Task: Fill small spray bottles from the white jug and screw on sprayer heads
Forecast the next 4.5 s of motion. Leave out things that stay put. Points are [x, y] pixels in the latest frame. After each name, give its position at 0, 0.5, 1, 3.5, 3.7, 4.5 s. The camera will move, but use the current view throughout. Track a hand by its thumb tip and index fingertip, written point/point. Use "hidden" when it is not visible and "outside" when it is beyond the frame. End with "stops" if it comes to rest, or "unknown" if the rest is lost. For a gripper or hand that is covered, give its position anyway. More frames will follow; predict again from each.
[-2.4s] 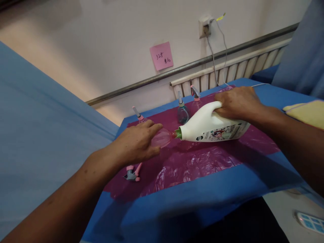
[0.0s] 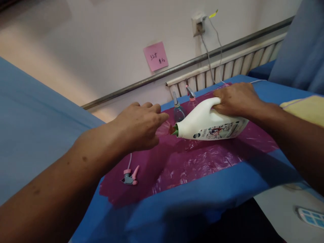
white detergent jug: [213, 124] [218, 121] [222, 116] [238, 118] stops
clear pink spray bottle: [163, 128] [171, 123] [175, 106] hidden [185, 140] [183, 142]
pink and gray sprayer head: [130, 178] [130, 178] [130, 178] [123, 180] [138, 124] [185, 111]
left hand: [154, 136]/[162, 126] [170, 129]/[176, 121] [182, 117]/[180, 106] unknown
right hand: [211, 105]/[215, 102] [217, 102]/[220, 101] [226, 99]/[228, 97] [123, 172]/[119, 177] [133, 131]/[124, 122] [174, 120]/[178, 113]

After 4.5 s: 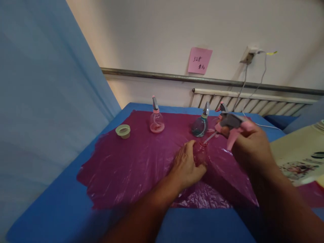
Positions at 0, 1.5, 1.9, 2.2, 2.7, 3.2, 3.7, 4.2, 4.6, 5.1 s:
pink and gray sprayer head: [232, 125] [212, 139] [211, 138] stops
left hand: [202, 165]/[196, 143] [202, 160]/[203, 136] stops
right hand: [218, 129]/[223, 123] [199, 148]/[203, 139] [208, 143]/[205, 132] [202, 147]/[206, 134] [209, 143]/[208, 128] [201, 147]/[208, 130] [204, 145]/[207, 130] [207, 144]/[208, 129] [202, 145]/[208, 129] [206, 144]/[207, 129]

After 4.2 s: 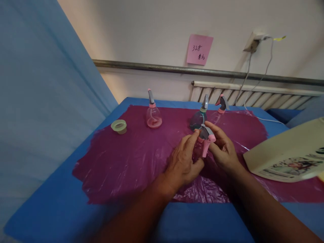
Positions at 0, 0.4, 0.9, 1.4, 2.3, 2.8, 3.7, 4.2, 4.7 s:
clear pink spray bottle: [197, 152] [197, 151] [197, 150] [197, 150] [178, 122] [179, 119] stops
pink and gray sprayer head: [206, 134] [205, 135] [204, 134] [203, 134] [182, 106] [181, 104] stops
clear pink spray bottle: [154, 118] [154, 118] [154, 118] [154, 118] [154, 118] [154, 118] [154, 118] [152, 120] [157, 128]
pink and gray sprayer head: [151, 97] [151, 97] [151, 97] [151, 97] [151, 97] [151, 97] [151, 97] [149, 98] [157, 103]
left hand: [197, 159]/[200, 131] [197, 157]/[199, 131] [197, 158]/[199, 131] [200, 156]/[197, 129] [182, 144]/[170, 126] [195, 152]/[190, 134] [199, 156]/[196, 139] unknown
right hand: [203, 140]/[204, 124] [198, 141]/[204, 124] [202, 140]/[204, 124] [200, 141]/[206, 123] [177, 113]/[181, 101] [186, 110]/[182, 96] [173, 108]/[169, 94] [143, 102]/[150, 96] [152, 108]/[151, 109]

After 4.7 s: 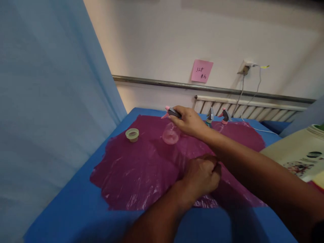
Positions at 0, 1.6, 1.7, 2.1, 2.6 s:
clear pink spray bottle: [171, 134] [203, 158] [203, 159] [204, 159] [207, 155]
pink and gray sprayer head: [173, 113] [208, 140] [209, 140] [207, 138] [223, 130]
left hand: [218, 168]/[222, 168] [213, 159]/[208, 145] [213, 159]/[209, 146] stops
right hand: [170, 117]/[168, 117] [212, 148]/[216, 129] [211, 148]/[217, 129] [211, 148]/[216, 130] [221, 137]/[220, 133]

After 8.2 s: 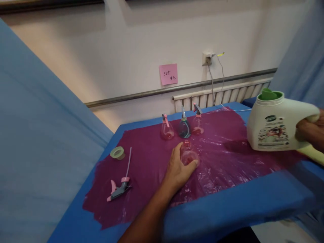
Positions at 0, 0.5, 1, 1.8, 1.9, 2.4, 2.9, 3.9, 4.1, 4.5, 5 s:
white detergent jug: [276, 123] [248, 125] [229, 132] [225, 135] [224, 135] [220, 137] [218, 140] [217, 142] stops
clear pink spray bottle: [189, 155] [185, 153] [182, 152] [182, 152] [181, 152] [176, 156] [161, 157] [162, 154] [162, 153] [162, 153] [163, 150]
left hand: [194, 161]/[182, 143] [191, 159]/[179, 140] [188, 157]/[175, 139] [187, 158]/[175, 141] [187, 158]/[175, 141] [181, 160]/[170, 143] [166, 163]/[158, 140] [159, 165]/[162, 142] [157, 164]/[162, 142] [156, 163]/[162, 143] [155, 159]/[163, 141]
right hand: [298, 124]/[295, 122] [265, 123]/[259, 118] [241, 124]/[238, 122] [230, 120]/[230, 119] [228, 120]/[229, 119] [226, 121]/[226, 121] [222, 125]/[223, 125] [215, 127]/[214, 128] [212, 127]/[213, 128] stops

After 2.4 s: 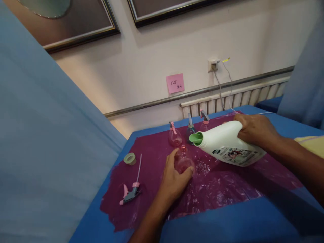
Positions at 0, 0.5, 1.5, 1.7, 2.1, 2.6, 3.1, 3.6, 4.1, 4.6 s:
white detergent jug: [230, 144] [228, 146] [226, 149] stops
clear pink spray bottle: [184, 163] [169, 163] [170, 160] [170, 159] [170, 159] [171, 156] [171, 155] [173, 153] stops
left hand: [188, 167]/[178, 149] [174, 169]/[166, 146] [167, 171]/[169, 149] [165, 170]/[169, 149] [164, 169]/[170, 149] [163, 165]/[171, 147] [162, 162]/[172, 145] [162, 160]/[173, 144] [161, 158]/[173, 143] [162, 154]/[174, 142]
right hand: [235, 127]/[236, 127] [232, 131]/[232, 131] [224, 134]/[223, 134] [221, 134]/[222, 135] [222, 134]/[221, 134] stops

